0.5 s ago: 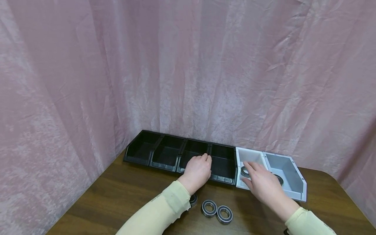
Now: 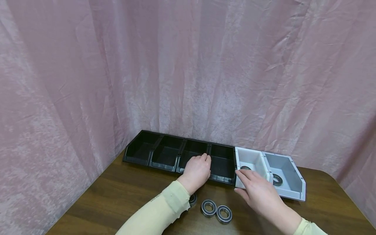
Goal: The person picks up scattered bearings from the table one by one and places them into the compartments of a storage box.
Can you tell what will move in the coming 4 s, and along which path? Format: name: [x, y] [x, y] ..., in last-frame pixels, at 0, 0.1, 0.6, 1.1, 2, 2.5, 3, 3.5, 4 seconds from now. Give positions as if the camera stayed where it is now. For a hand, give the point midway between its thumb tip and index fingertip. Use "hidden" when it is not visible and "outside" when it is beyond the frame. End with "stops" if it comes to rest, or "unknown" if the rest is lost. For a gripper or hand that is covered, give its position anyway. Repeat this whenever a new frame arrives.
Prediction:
right hand: [233, 180] [232, 182] [230, 190] [230, 193] [229, 197] [228, 201] [220, 211] [219, 214] [219, 215]

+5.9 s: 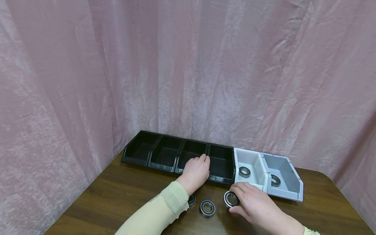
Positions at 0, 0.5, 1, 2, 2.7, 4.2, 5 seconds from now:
steel ball bearing with black seal: [231, 199] [233, 189] [232, 175] [227, 160] [223, 159] [220, 164] [219, 167]
right hand: [227, 199] [229, 188] [229, 176] [225, 162] [221, 160] [218, 166] [217, 168]

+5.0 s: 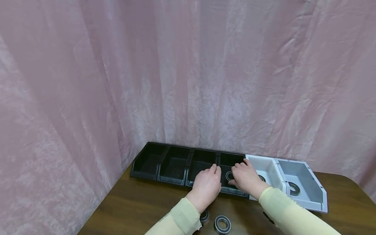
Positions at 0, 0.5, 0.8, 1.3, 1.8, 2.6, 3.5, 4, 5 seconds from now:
left hand: [217, 175] [217, 175] [217, 175] [217, 175] [217, 175] [217, 175] [218, 174] [218, 175] [220, 182]
right hand: [229, 177] [228, 180] [229, 182] [229, 175] [239, 177] [244, 182] stops

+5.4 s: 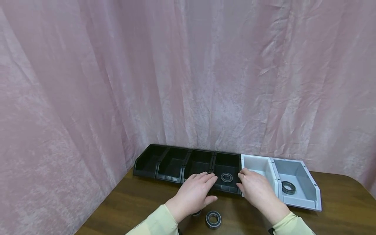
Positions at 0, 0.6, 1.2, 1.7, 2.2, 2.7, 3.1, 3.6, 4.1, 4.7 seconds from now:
left hand: [215, 187] [216, 195] [216, 205] [216, 211] [215, 214] [215, 216] [214, 218] stops

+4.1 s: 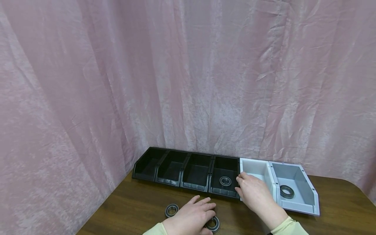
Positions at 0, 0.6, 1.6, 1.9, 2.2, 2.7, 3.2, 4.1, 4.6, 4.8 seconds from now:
steel ball bearing with black seal: [212, 224] [212, 224] [213, 223] [214, 220] [213, 217] [212, 211] [209, 202] [207, 187] [204, 178] [203, 176]
left hand: [212, 225] [212, 225] [212, 223] [213, 220] [213, 219] [212, 213] [209, 203] [207, 187] [203, 178] [202, 176]

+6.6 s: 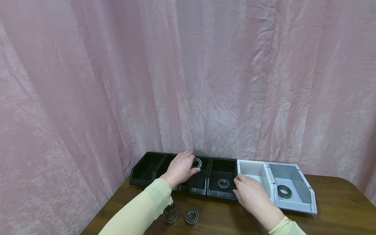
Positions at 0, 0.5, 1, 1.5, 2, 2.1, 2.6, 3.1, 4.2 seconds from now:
steel ball bearing with black seal: [196, 163] [197, 163] [197, 165] [197, 167] [197, 168] [198, 168] [199, 170] [199, 173] [199, 177]
left hand: [195, 164] [195, 163] [196, 165] [196, 166] [196, 168] [196, 169] [198, 171] [198, 175] [197, 179]

